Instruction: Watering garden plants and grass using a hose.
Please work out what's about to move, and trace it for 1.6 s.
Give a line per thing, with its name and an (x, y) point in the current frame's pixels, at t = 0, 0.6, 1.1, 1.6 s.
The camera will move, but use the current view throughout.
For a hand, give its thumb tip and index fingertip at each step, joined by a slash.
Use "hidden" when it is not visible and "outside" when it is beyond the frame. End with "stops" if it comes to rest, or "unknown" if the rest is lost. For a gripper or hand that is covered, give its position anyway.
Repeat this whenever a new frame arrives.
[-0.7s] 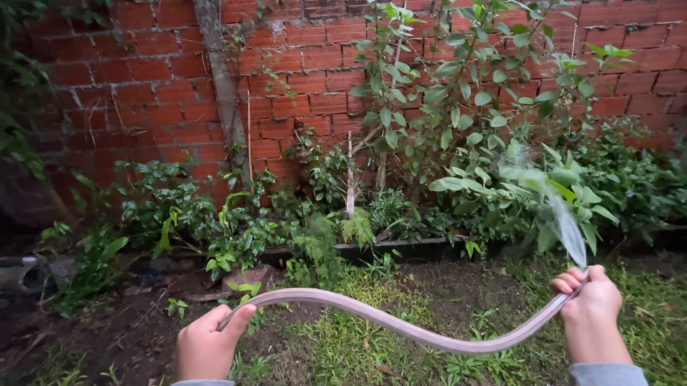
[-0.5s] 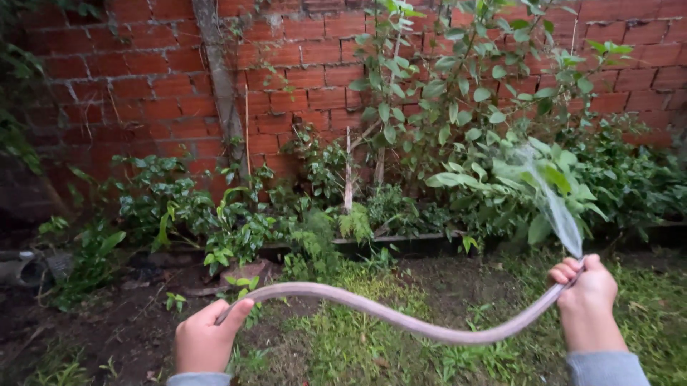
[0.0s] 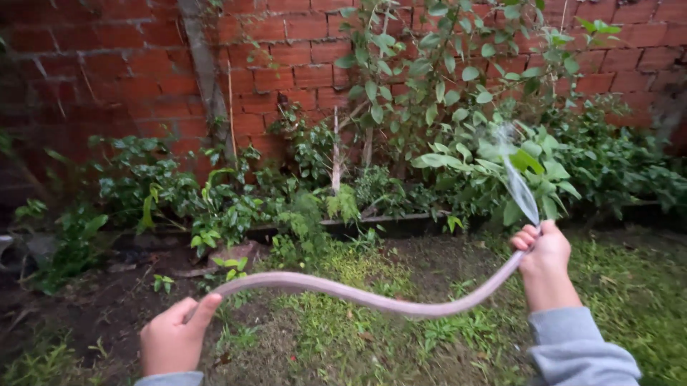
pale pink garden hose: (370, 300) (405, 290) (395, 295) (320, 303)
left hand: (216, 299)/(199, 332) (228, 306)/(201, 351) (209, 337)/outside outside
right hand: (550, 219)/(544, 223) (581, 205)/(571, 208) (557, 188)/(550, 190) (456, 162)/(450, 168)

